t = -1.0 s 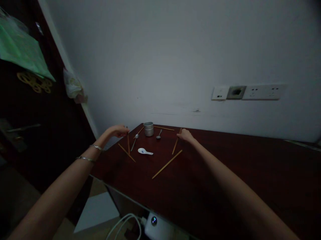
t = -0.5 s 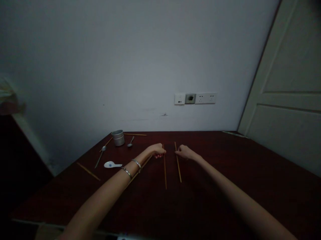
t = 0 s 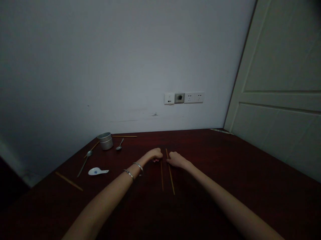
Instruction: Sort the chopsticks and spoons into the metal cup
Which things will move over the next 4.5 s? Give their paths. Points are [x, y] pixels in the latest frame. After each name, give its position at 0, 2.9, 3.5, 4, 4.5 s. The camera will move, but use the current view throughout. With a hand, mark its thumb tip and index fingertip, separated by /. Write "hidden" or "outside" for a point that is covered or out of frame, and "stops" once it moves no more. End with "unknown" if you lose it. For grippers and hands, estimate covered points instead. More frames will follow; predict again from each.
light bamboo chopstick: [69, 181] [93, 153] [162, 155] [169, 157] [169, 159]
light bamboo chopstick: hidden [141, 164] [165, 155] [170, 157] [171, 159]
left hand: [162, 159]/[161, 160] [99, 140]/[95, 146] [164, 141]/[162, 147] [170, 144]/[168, 150] [169, 147]/[168, 150]
right hand: [168, 161]/[168, 160] [141, 148]/[143, 154] [164, 140]/[161, 143] [167, 142]/[165, 144] [167, 143]/[165, 147]

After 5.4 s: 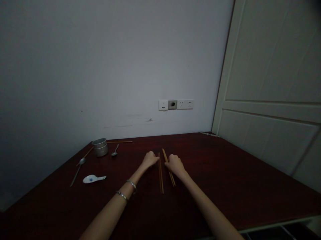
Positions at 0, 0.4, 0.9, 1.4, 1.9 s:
light bamboo chopstick: [168, 167] [167, 170] [165, 171] stops
light bamboo chopstick: [170, 167] [168, 170] [166, 171] stops

